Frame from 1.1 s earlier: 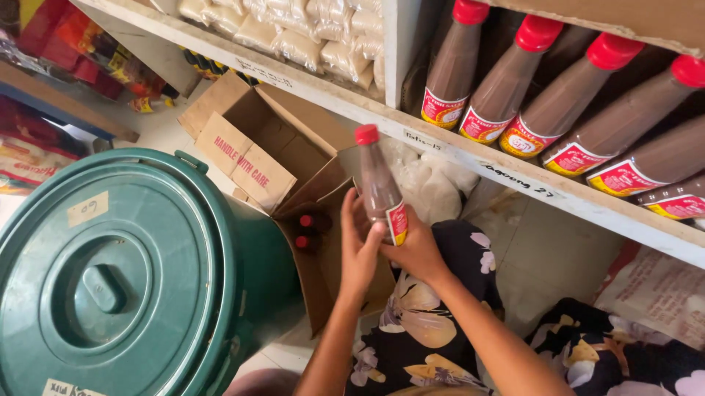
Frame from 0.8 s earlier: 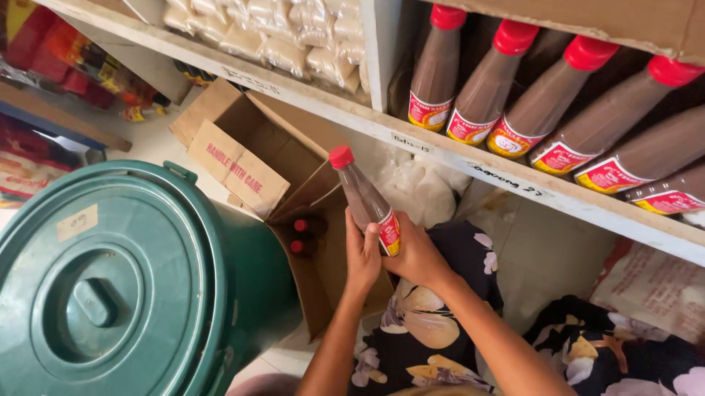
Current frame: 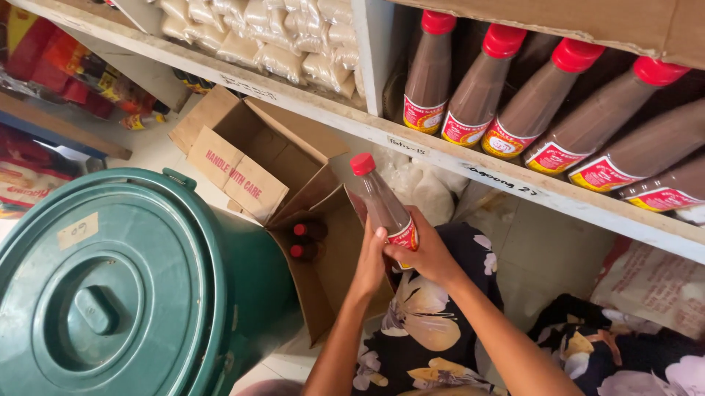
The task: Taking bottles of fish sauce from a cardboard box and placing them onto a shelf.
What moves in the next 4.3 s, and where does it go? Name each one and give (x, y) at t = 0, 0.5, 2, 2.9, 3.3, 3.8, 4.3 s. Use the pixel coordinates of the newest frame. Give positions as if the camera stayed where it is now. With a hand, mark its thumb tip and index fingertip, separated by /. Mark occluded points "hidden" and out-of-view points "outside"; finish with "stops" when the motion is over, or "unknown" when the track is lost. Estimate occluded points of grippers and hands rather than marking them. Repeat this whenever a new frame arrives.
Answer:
fish sauce bottle with red cap: (386, 212) (404, 206) (391, 208) (384, 204) (378, 200) (406, 227) (564, 131)
left hand: (381, 227)/(379, 201) (397, 226)/(392, 203) (387, 221)/(380, 205) (361, 212)/(393, 200) (358, 209)/(388, 194) (426, 262)/(414, 220) (594, 231)/(559, 134)
right hand: (387, 246)/(391, 213) (423, 221)/(402, 201) (420, 211)/(399, 224) (418, 216)/(398, 212) (410, 226)/(395, 204) (447, 244)/(425, 222) outside

